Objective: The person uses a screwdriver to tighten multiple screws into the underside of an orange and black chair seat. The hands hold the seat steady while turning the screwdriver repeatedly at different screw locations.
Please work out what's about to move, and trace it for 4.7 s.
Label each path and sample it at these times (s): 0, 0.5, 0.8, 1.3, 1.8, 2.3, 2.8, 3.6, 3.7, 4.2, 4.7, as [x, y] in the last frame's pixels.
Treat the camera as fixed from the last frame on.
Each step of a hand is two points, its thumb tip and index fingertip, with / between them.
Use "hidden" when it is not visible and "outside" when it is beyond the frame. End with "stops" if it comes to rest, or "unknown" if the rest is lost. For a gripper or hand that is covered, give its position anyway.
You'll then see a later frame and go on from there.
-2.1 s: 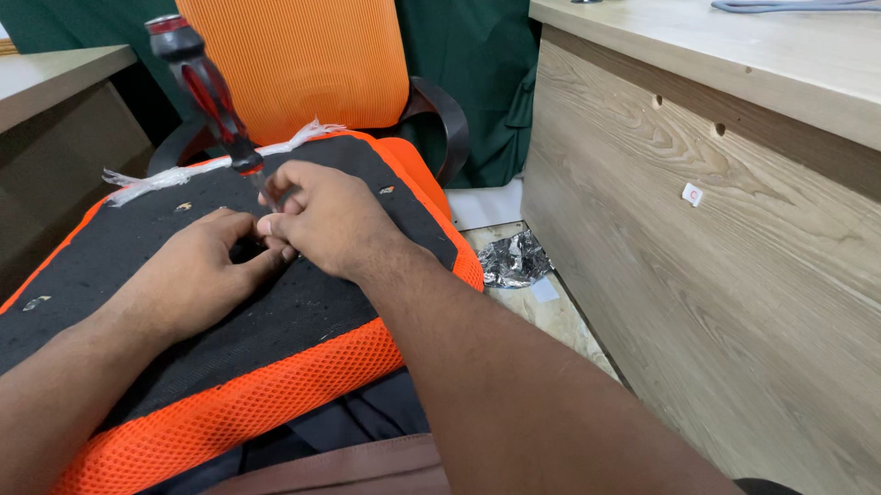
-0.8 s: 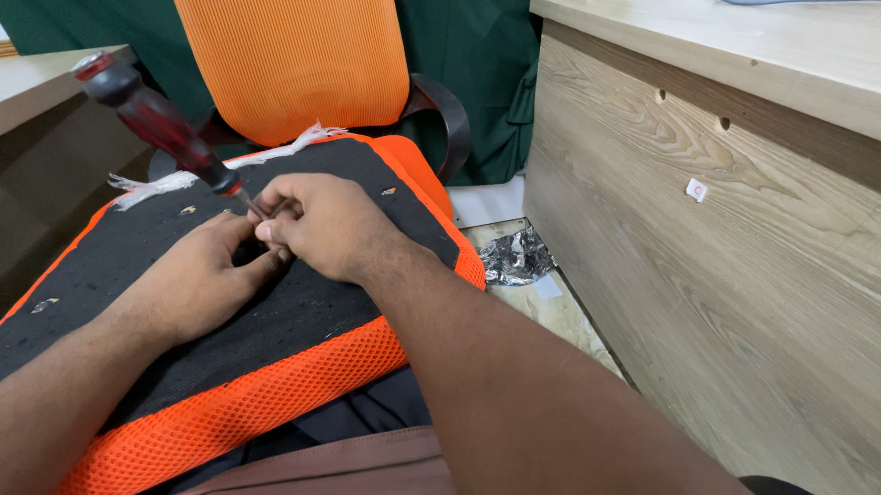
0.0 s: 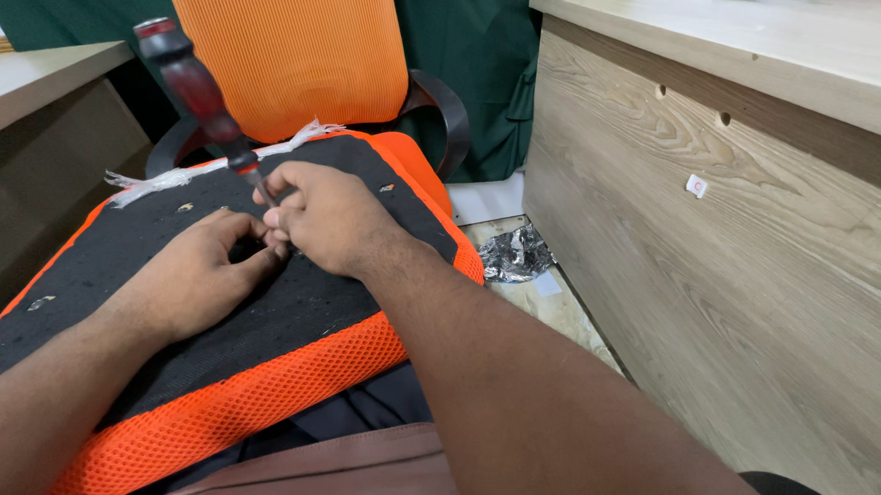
red and black screwdriver: [226, 135] [251, 124] [223, 134] [233, 132] [256, 107] [263, 101] [266, 99] [274, 95] [274, 95] [280, 86] [288, 79]
left hand: [289, 250]/[267, 258] [288, 250]/[269, 253] [287, 250]/[267, 255] [287, 251]/[267, 253] [291, 258]/[298, 239] [296, 253]/[290, 248] [291, 259]/[293, 247] [309, 251]/[288, 257] [309, 249]/[281, 264] [310, 240]/[291, 248] [311, 219]/[278, 243]
right hand: [274, 224]/[264, 205] [267, 214]/[269, 212] [271, 212]/[251, 204] [264, 222]/[269, 223] [280, 191]/[278, 188] [281, 185]/[283, 186] [286, 188]/[294, 188] [288, 181]/[295, 184] [288, 183]/[295, 182] [294, 171]/[294, 167] [300, 164]/[299, 158]

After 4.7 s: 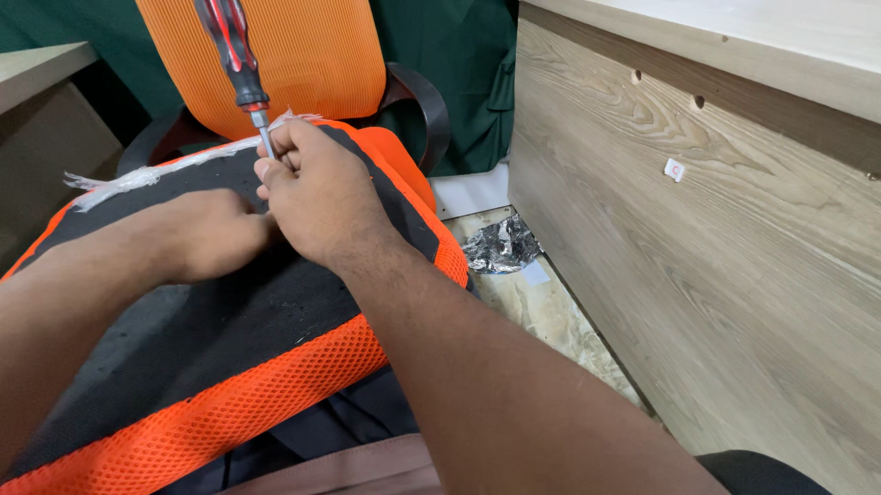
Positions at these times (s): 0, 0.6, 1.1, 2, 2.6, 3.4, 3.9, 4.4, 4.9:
red and black screwdriver: [244, 76] [231, 84] [195, 123] [241, 73] [274, 84] [257, 93] [227, 119] [238, 124] [211, 127]
small metal screw: hidden hidden hidden hidden [263, 237] [282, 242] [277, 249] [272, 255] hidden
left hand: [282, 221]/[249, 247] [266, 255]/[262, 256] [262, 245]/[261, 253] [281, 235]/[267, 235] [279, 252]/[261, 239] [283, 253]/[268, 246] [273, 247]/[259, 252] [258, 261]/[258, 261] [256, 259]/[253, 263]
right hand: [262, 164]/[262, 159] [267, 165]/[264, 161] [253, 175]/[253, 181] [272, 142]/[264, 148] [273, 160]/[266, 159] [256, 177]/[259, 176] [243, 202]/[249, 201] [246, 215]/[261, 212] [246, 222]/[250, 204]

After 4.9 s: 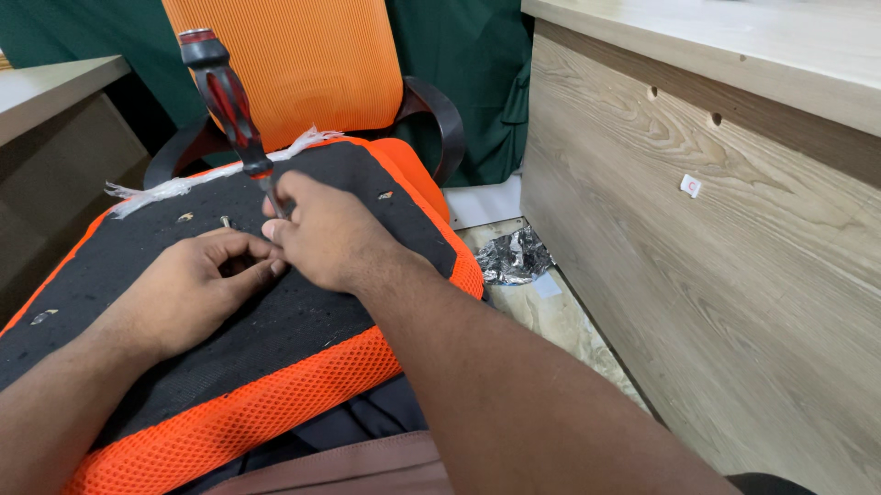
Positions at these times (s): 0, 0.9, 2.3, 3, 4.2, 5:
red and black screwdriver: [245, 140] [261, 136] [251, 134] [229, 143] [257, 125] [277, 129]
right hand: [274, 230]/[277, 213] [276, 233]/[284, 235] [283, 226]/[286, 219] [272, 234]/[282, 225] [275, 207]/[298, 227] [283, 199]/[300, 220]

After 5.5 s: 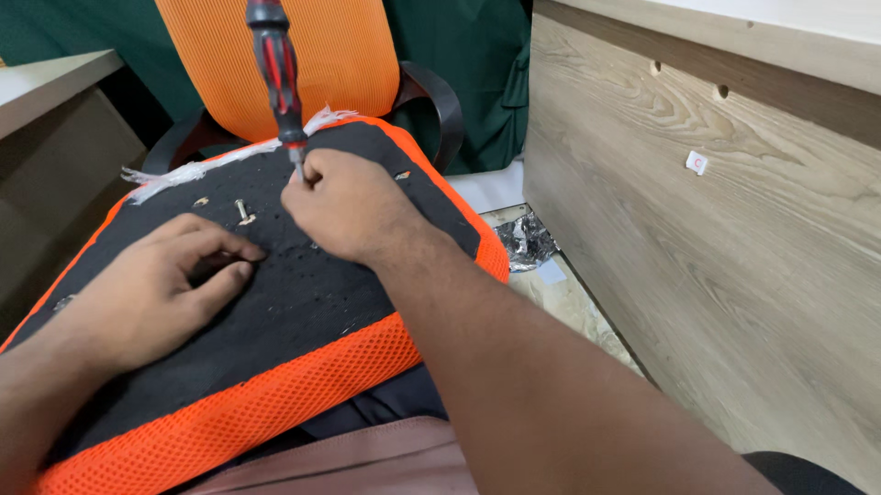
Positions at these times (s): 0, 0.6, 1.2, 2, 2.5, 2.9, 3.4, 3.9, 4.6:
red and black screwdriver: [286, 110] [291, 111] [345, 81] [242, 139] [236, 137] [229, 136] [227, 134] [209, 139] [135, 131]
orange and black chair seat: [262, 289] [260, 288] [295, 285] stops
small metal screw: hidden hidden hidden [150, 298] [189, 284] [187, 286] [188, 284] hidden hidden
left hand: [251, 273]/[253, 262] [157, 301]/[166, 301] [143, 299]/[151, 297] [181, 307]/[165, 299] [201, 308]/[191, 297] [197, 306]/[194, 297] [197, 305]/[193, 293] [202, 290]/[195, 295] [195, 279]/[187, 262]
right hand: [289, 188]/[309, 204] [301, 191]/[316, 196] [325, 154]/[320, 155] [206, 207]/[215, 202] [215, 209]/[219, 210] [214, 212]/[216, 209] [216, 212]/[219, 211] [203, 223]/[209, 218] [145, 237]/[161, 220]

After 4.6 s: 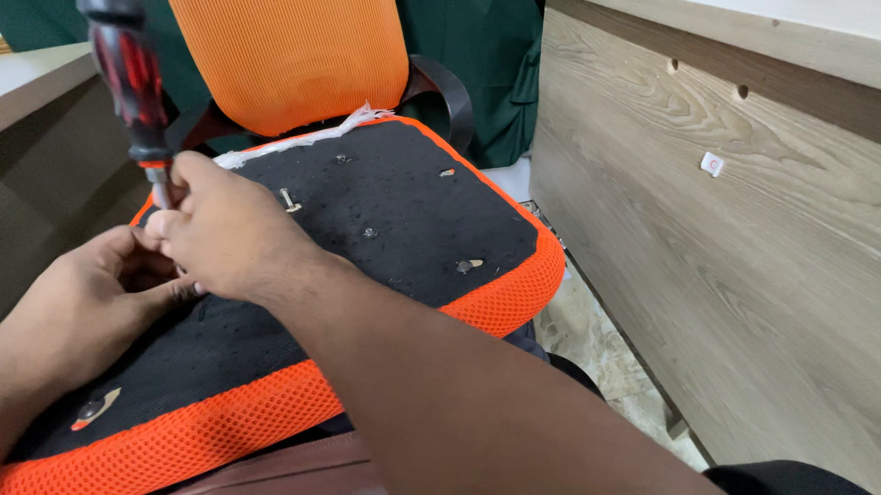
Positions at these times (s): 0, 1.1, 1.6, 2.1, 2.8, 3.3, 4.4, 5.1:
red and black screwdriver: [145, 121] [111, 143] [126, 141] [125, 151] [106, 151] [136, 143] [96, 152] [124, 150]
left hand: [201, 273]/[193, 256] [194, 291]/[176, 292] [189, 291]/[170, 292] [202, 286]/[171, 288] [195, 296]/[189, 291] [188, 291]/[174, 284] [187, 286]/[167, 282] [191, 282]/[178, 276]
right hand: [152, 229]/[169, 212] [154, 236]/[161, 208] [153, 238]/[185, 238] [150, 244]/[177, 243] [165, 246]/[166, 229] [157, 254]/[195, 242] [153, 248]/[165, 238] [163, 246]/[164, 234]

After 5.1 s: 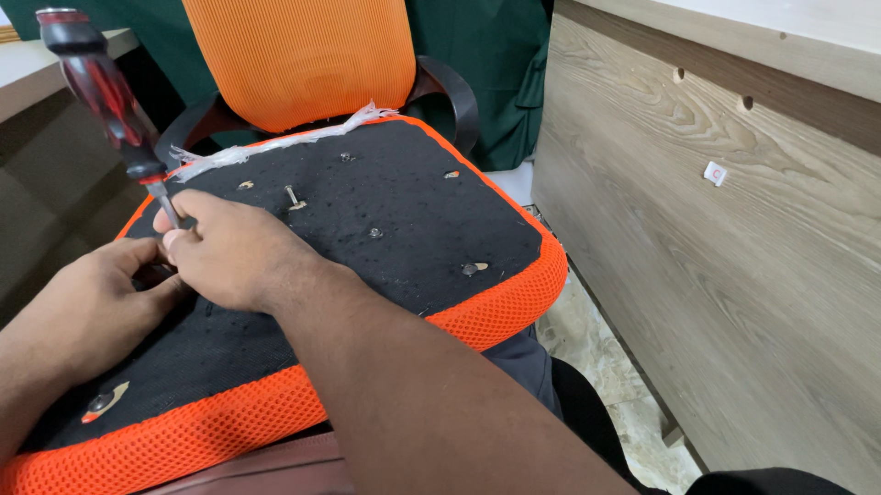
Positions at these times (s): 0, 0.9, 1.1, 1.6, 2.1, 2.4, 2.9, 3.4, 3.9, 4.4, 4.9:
red and black screwdriver: [132, 142] [125, 146] [141, 141] [133, 140] [136, 144] [148, 141] [140, 147] [153, 142] [144, 147] [155, 151] [167, 156]
right hand: [169, 238]/[170, 226] [164, 245]/[177, 243] [160, 240]/[170, 230] [157, 225]/[156, 228] [172, 249]/[204, 246] [162, 238]/[170, 229] [176, 253]/[201, 247] [165, 242]/[179, 238] [156, 244]/[164, 238] [177, 252]/[194, 259] [167, 252]/[179, 245]

